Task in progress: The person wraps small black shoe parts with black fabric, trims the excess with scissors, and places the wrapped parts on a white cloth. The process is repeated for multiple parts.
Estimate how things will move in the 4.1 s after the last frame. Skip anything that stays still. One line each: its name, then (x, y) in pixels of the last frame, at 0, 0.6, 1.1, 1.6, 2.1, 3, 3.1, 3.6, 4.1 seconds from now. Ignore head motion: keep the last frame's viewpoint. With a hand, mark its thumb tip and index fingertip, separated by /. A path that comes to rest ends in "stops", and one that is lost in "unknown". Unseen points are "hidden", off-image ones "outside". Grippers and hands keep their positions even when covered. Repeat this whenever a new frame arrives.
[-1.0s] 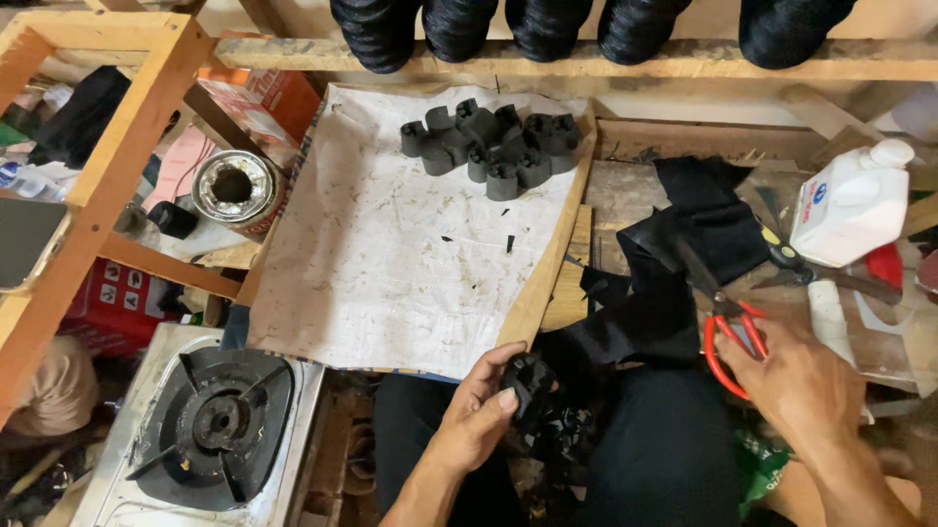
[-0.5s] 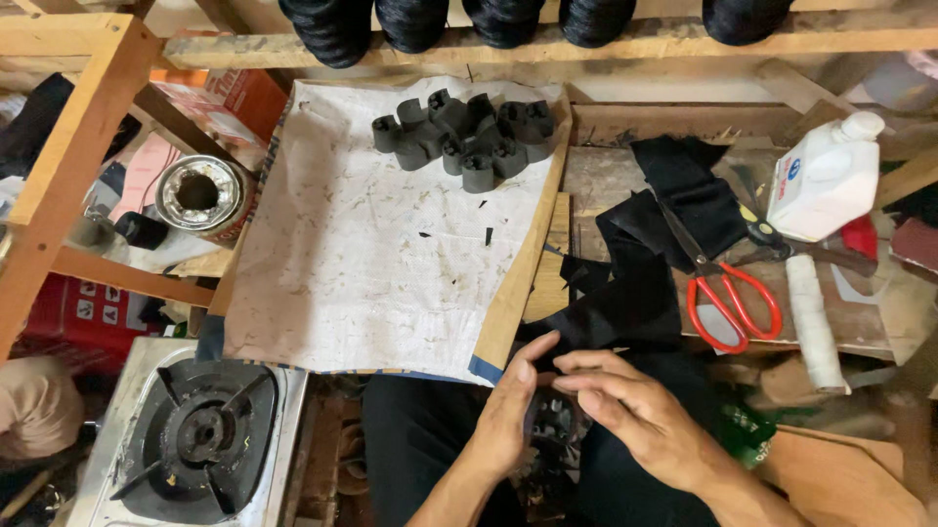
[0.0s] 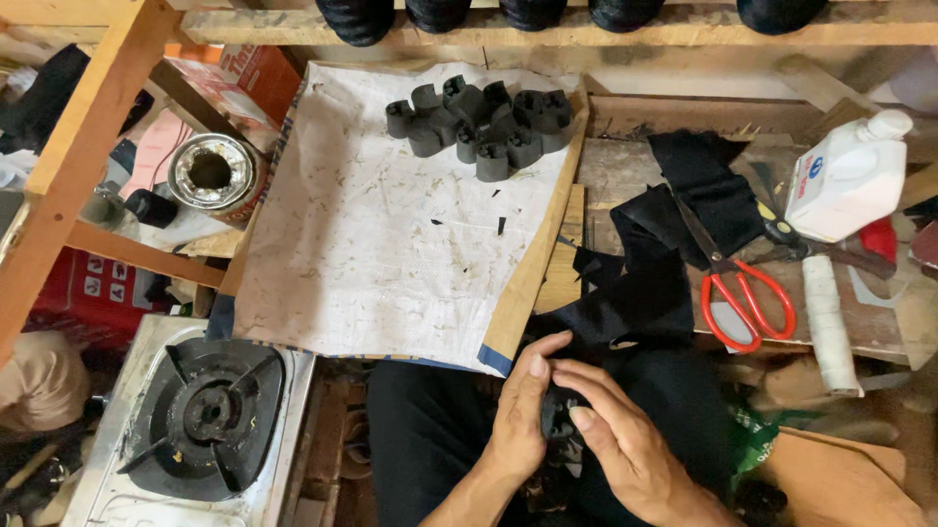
red-handled scissors: (725, 272) (725, 272) (725, 272) (725, 272) (725, 272) (722, 270) (722, 270) (710, 341) (611, 420)
black fabric-wrapped shoe heel: (560, 410) (568, 413) (582, 413) (590, 400) (575, 415) (522, 382) (519, 382) (515, 389) (532, 385)
left hand: (536, 360)/(568, 341) (531, 360)/(571, 346) (565, 413)/(580, 361) (601, 441)/(575, 356) (585, 453)/(577, 376) (502, 392)/(528, 343) (499, 390)/(528, 342) (538, 409)/(519, 343) (559, 408)/(542, 350)
right hand: (579, 414)/(557, 374) (572, 456)/(567, 377) (573, 436)/(583, 376) (612, 386)/(588, 373) (592, 409)/(567, 394) (732, 314)/(755, 285) (735, 313)/(760, 282) (714, 403)/(704, 376) (618, 470)/(629, 392)

